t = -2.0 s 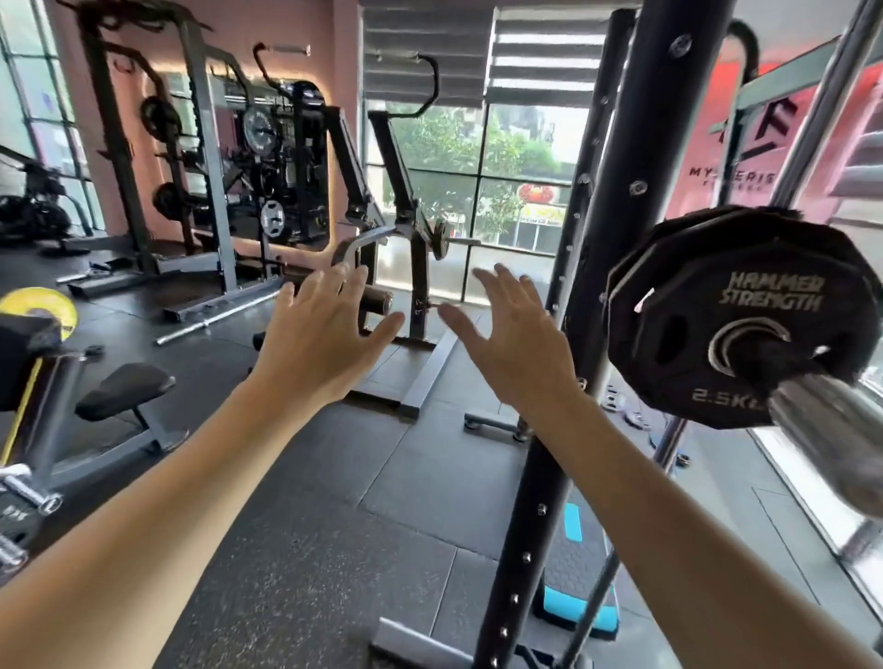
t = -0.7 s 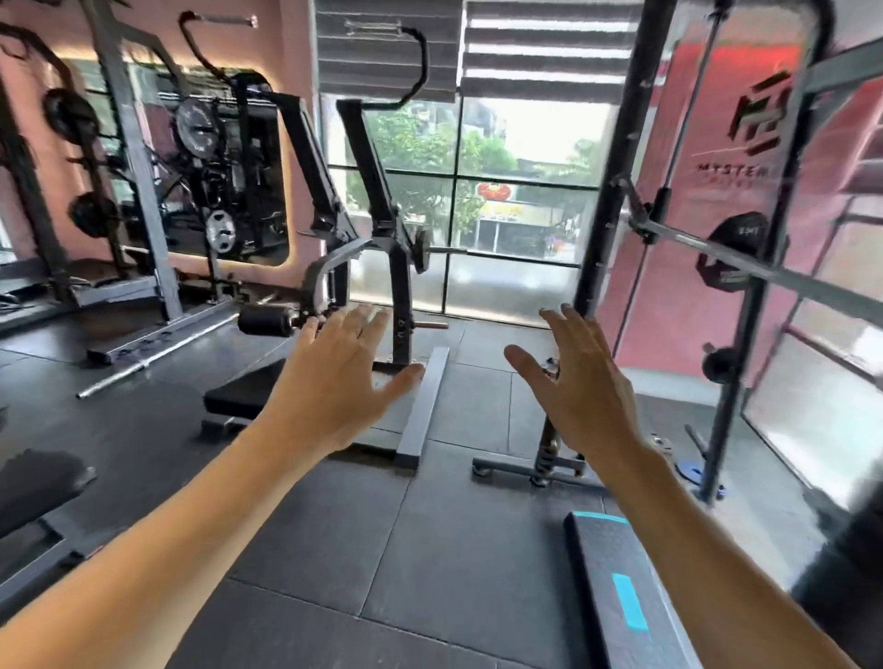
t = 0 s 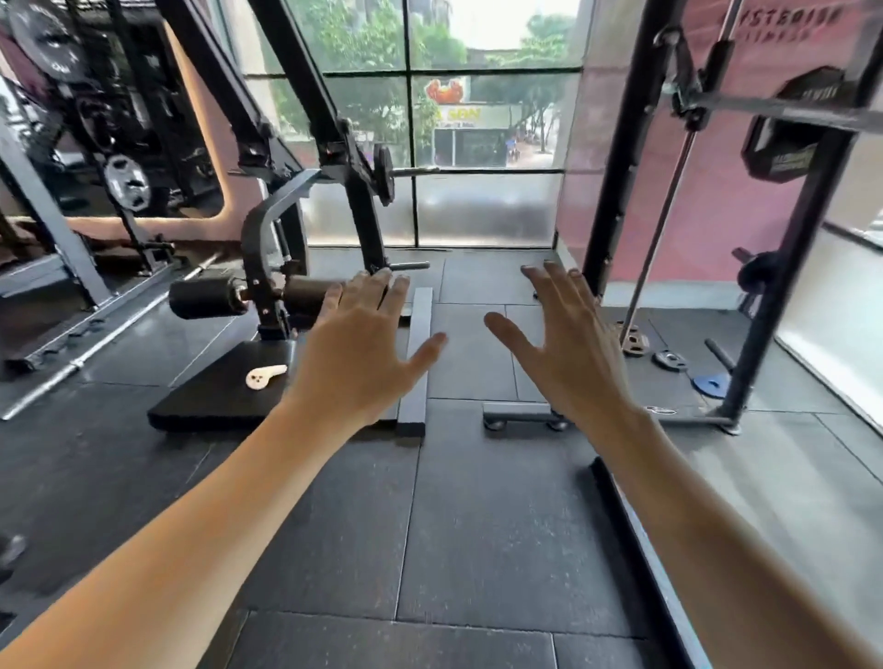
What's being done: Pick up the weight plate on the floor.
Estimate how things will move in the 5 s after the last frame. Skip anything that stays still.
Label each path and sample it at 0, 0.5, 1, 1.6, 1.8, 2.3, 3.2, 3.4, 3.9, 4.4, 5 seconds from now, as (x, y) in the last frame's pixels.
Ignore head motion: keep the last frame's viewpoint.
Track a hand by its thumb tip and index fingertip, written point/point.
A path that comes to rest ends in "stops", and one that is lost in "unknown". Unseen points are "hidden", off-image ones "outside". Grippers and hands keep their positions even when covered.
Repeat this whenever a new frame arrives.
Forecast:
left hand: (445, 323)/(401, 265) (446, 217)/(421, 195) (429, 176)/(416, 167) (480, 160)/(474, 151) (493, 151)/(487, 143) (518, 142)/(517, 138) (594, 148)/(599, 145) (612, 155)/(617, 153) (657, 195)/(663, 200) (642, 290)/(643, 291) (633, 335)/(642, 327)
right hand: (492, 308)/(526, 260) (464, 225)/(487, 205) (447, 175)/(465, 164) (492, 154)/(509, 152) (504, 145)/(519, 145) (529, 146)/(546, 145) (606, 146)/(624, 153) (625, 154)/(642, 161) (662, 195)/(676, 206) (652, 289)/(663, 299) (633, 340)/(649, 353)

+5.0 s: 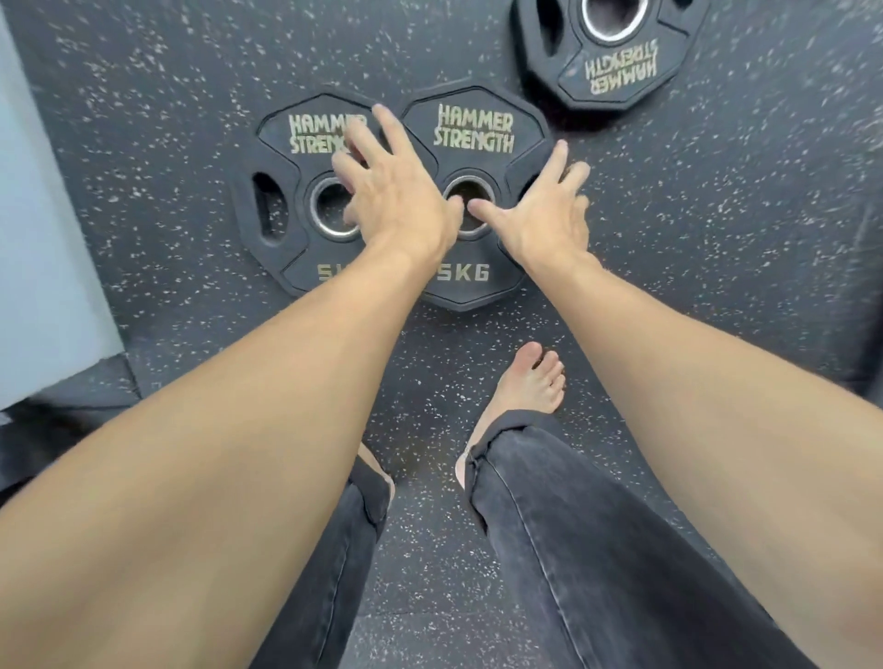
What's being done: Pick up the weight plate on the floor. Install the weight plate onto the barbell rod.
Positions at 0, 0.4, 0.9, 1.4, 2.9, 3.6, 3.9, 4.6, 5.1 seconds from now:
black 5 kg weight plate: (468, 200) (470, 204) (526, 257) hidden hidden hidden hidden hidden hidden
left hand: (455, 203)/(372, 108) (459, 211)/(372, 138) (521, 251)/(337, 84) unknown
right hand: (474, 203)/(570, 141) (479, 212)/(562, 163) (567, 250)/(747, 150) unknown

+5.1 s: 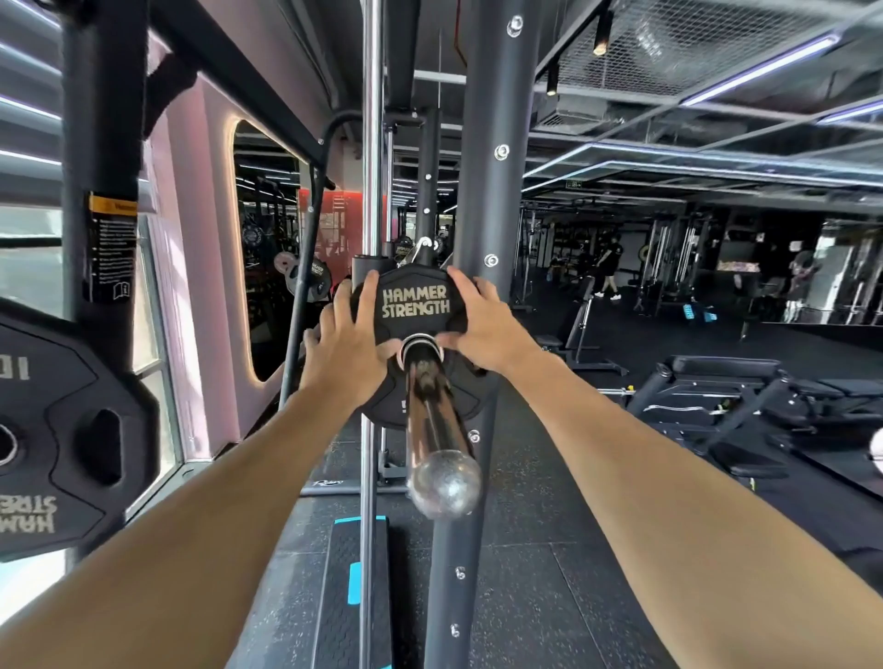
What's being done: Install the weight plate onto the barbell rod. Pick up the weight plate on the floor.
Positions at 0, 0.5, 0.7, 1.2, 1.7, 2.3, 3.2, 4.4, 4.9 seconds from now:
black 5 kg weight plate: (419, 348) (398, 353) stops
left hand: (397, 337)/(369, 272) (381, 314)/(311, 269) (249, 409)/(144, 339) unknown
right hand: (439, 339)/(452, 269) (392, 259)/(395, 229) (302, 312)/(312, 249) unknown

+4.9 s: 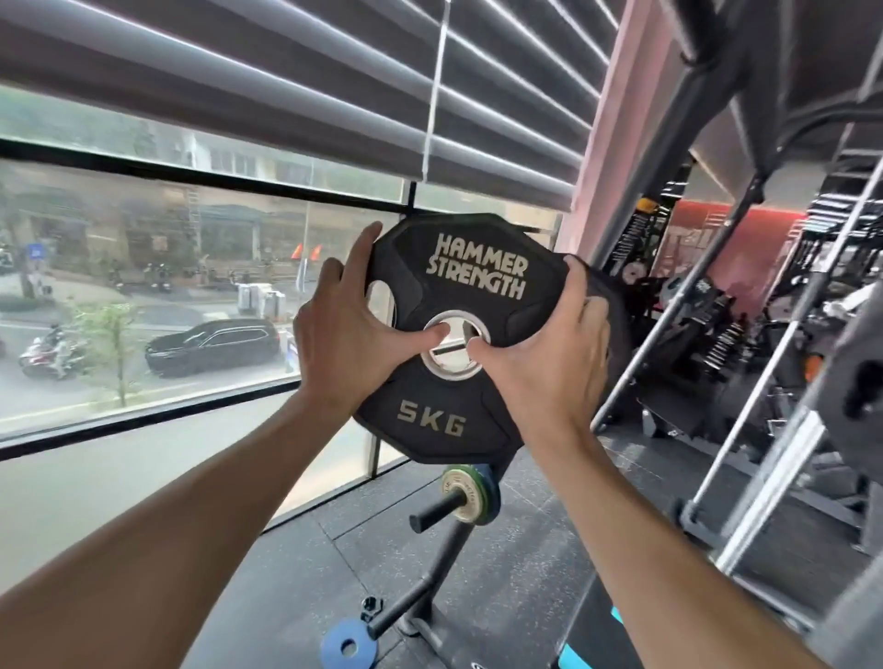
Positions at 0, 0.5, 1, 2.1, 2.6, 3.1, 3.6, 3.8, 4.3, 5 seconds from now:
black 5 kg weight plate: (454, 343) outside outside outside outside outside outside outside hidden hidden
left hand: (459, 325)/(382, 217) outside/(870, 127) outside outside outside outside (677, 456)/(655, 419) (554, 460)/(530, 429) (323, 516)/(298, 511) (232, 643)/(207, 655)
right hand: (473, 338)/(583, 257) outside outside outside outside outside (784, 488)/(775, 496) (615, 462)/(618, 458) (365, 487)/(380, 479) (275, 609)/(289, 589)

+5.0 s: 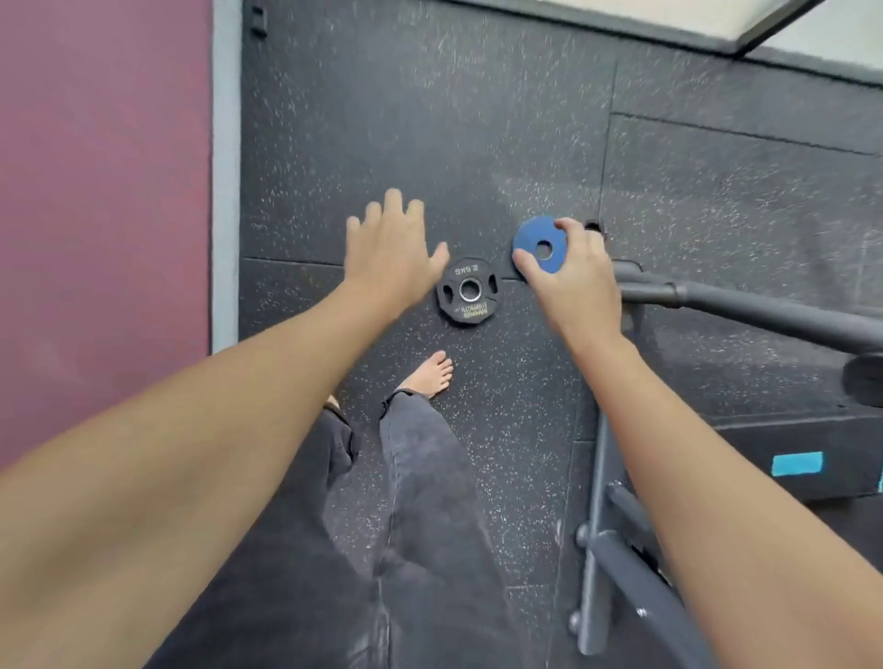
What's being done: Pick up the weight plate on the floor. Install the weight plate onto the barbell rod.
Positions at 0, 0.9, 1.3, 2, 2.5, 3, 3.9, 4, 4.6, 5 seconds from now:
small black 2.5 kg weight plate: (469, 290) (469, 285) (466, 291) (482, 226) hidden hidden hidden hidden hidden hidden
left hand: (444, 240)/(411, 218) (452, 287)/(436, 273) (451, 289)/(426, 266) (477, 213)/(443, 158) unknown
right hand: (519, 246)/(553, 222) (472, 292)/(495, 258) (477, 295)/(495, 273) (498, 220)/(542, 184) unknown

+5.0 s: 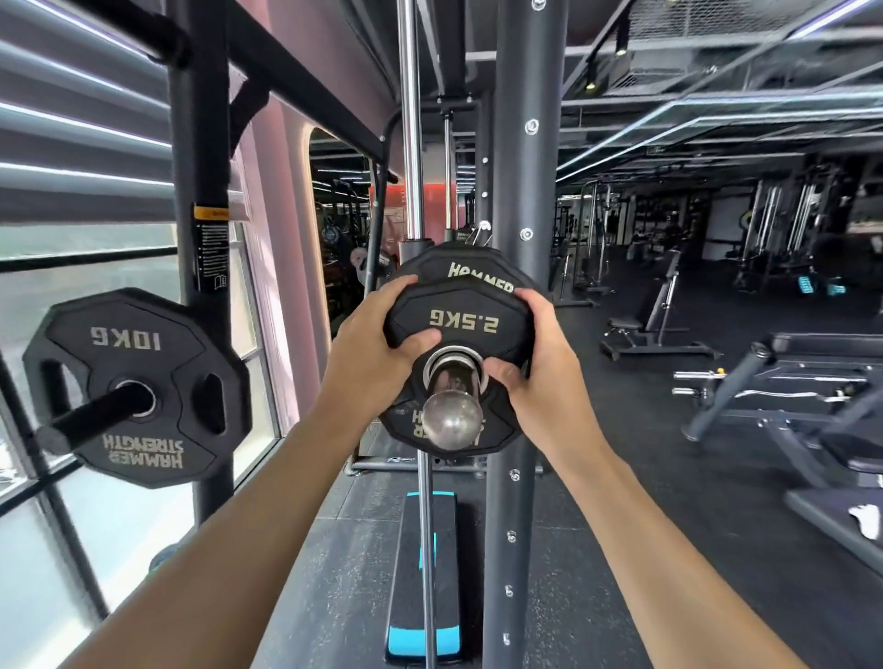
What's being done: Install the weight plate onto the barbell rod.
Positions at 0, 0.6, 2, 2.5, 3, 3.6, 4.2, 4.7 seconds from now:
small black 2.5 kg weight plate: (454, 370) (458, 352) stops
left hand: (435, 333)/(417, 277) (475, 262)/(455, 247) (435, 274)/(450, 240) unknown
right hand: (487, 363)/(511, 290) (445, 286)/(489, 248) (485, 295)/(448, 262) unknown

